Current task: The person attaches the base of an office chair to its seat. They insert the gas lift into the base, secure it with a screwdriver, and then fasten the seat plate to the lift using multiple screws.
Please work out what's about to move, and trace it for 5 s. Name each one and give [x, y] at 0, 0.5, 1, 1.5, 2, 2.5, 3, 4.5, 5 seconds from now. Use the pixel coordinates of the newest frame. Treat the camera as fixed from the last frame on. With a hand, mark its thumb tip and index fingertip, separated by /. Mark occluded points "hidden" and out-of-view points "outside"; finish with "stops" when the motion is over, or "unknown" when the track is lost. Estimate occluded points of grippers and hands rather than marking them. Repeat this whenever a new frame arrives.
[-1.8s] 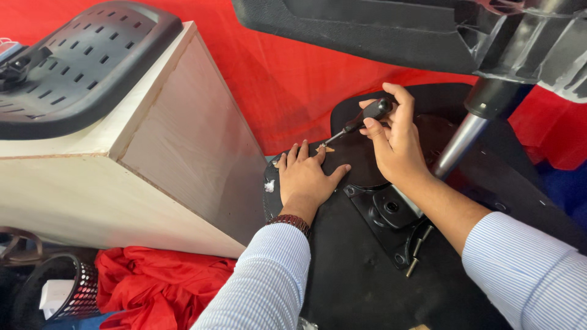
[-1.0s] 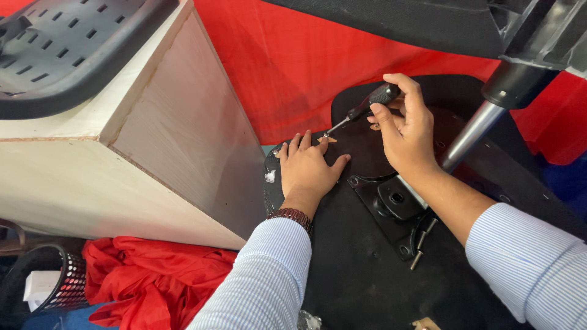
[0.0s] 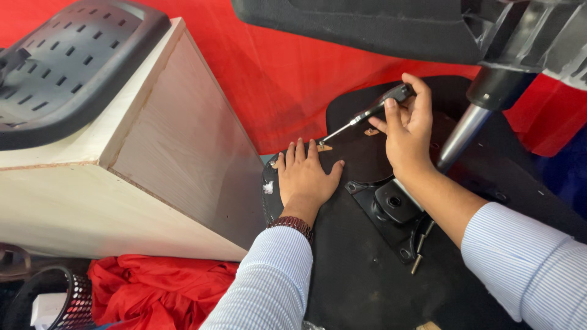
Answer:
black-handled screwdriver: [367, 114] [366, 113] [358, 116] [348, 112] [340, 113] [335, 109] stops
right hand: [387, 102]/[399, 77] [385, 103]/[398, 78] [372, 108]/[383, 80] [358, 108]/[363, 78] [347, 105]/[348, 75] [346, 91]/[340, 65] [336, 96]/[331, 70] [343, 92]/[338, 68] [342, 92]/[337, 70]

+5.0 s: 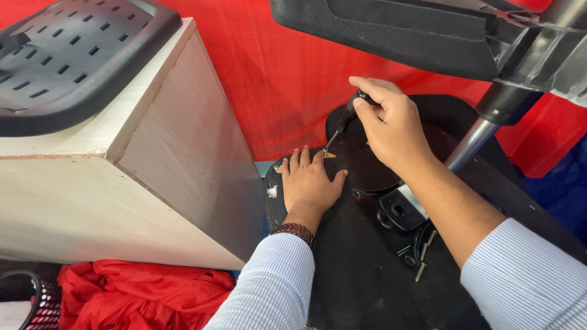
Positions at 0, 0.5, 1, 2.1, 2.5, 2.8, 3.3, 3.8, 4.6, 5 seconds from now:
right hand: [356, 101]/[352, 79] [349, 105]/[347, 84] [349, 106]/[346, 87] [356, 107]/[352, 83] [354, 107]/[350, 87] [357, 103]/[352, 78] [353, 103]/[353, 81] [354, 107]/[351, 87] [364, 104]/[360, 74] [360, 116]/[355, 84]

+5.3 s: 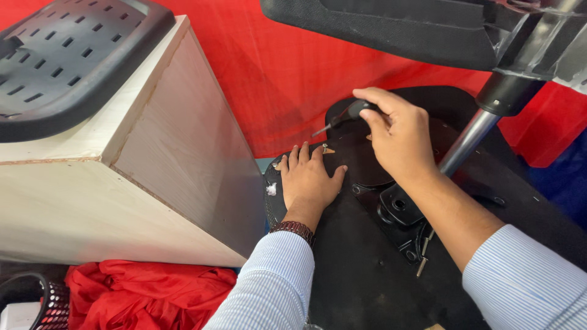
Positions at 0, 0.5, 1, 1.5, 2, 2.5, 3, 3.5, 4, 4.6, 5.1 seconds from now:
black-handled screwdriver: [344, 116] [366, 133] [360, 145] [360, 150] [364, 151] [367, 144] [374, 134] [386, 148] [384, 155] stops
silver screw: [325, 148] [325, 148] hidden hidden hidden hidden [372, 220] [392, 236] [436, 238] [437, 242] [438, 245]
left hand: [344, 170]/[318, 146] [338, 161]/[318, 137] [330, 147]/[319, 148] [326, 149]/[327, 141] [338, 145]/[315, 153] [341, 143]/[334, 148] [385, 224]/[377, 211] [404, 246]/[399, 231] [447, 250]/[436, 238] [449, 253]/[439, 240] [414, 217]/[410, 213]
right hand: [364, 112]/[358, 88] [387, 135]/[384, 128] [371, 157]/[370, 139] [368, 165]/[363, 147] [373, 166]/[369, 150] [377, 153]/[375, 140] [394, 138]/[392, 128] [414, 150]/[410, 140] [411, 154]/[407, 145] stops

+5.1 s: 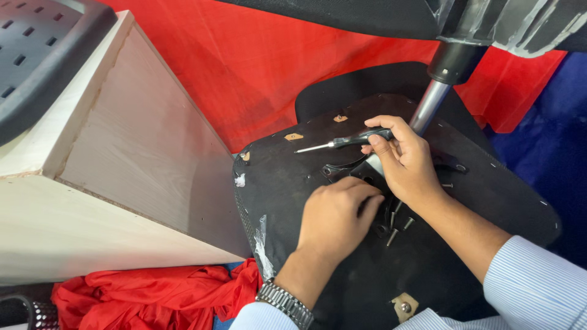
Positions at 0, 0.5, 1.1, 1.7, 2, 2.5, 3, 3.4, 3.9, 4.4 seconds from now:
black-handled screwdriver: [345, 141] [333, 136] [282, 130] [258, 121] [243, 121] [237, 124] [232, 127] [234, 124] [233, 125] [230, 127]
left hand: [378, 200]/[375, 196] [260, 169]/[228, 157] [264, 173]/[226, 166] [264, 170]/[227, 165] [263, 170]/[226, 165] [263, 171]/[229, 160] stops
right hand: [371, 138]/[367, 127] [354, 129]/[352, 112] [291, 122]/[292, 104] [260, 108]/[257, 86] [243, 110]/[239, 89] [237, 113]/[230, 94] [225, 109]/[221, 94] [233, 103]/[226, 87] [224, 104]/[223, 86] [220, 110]/[214, 87]

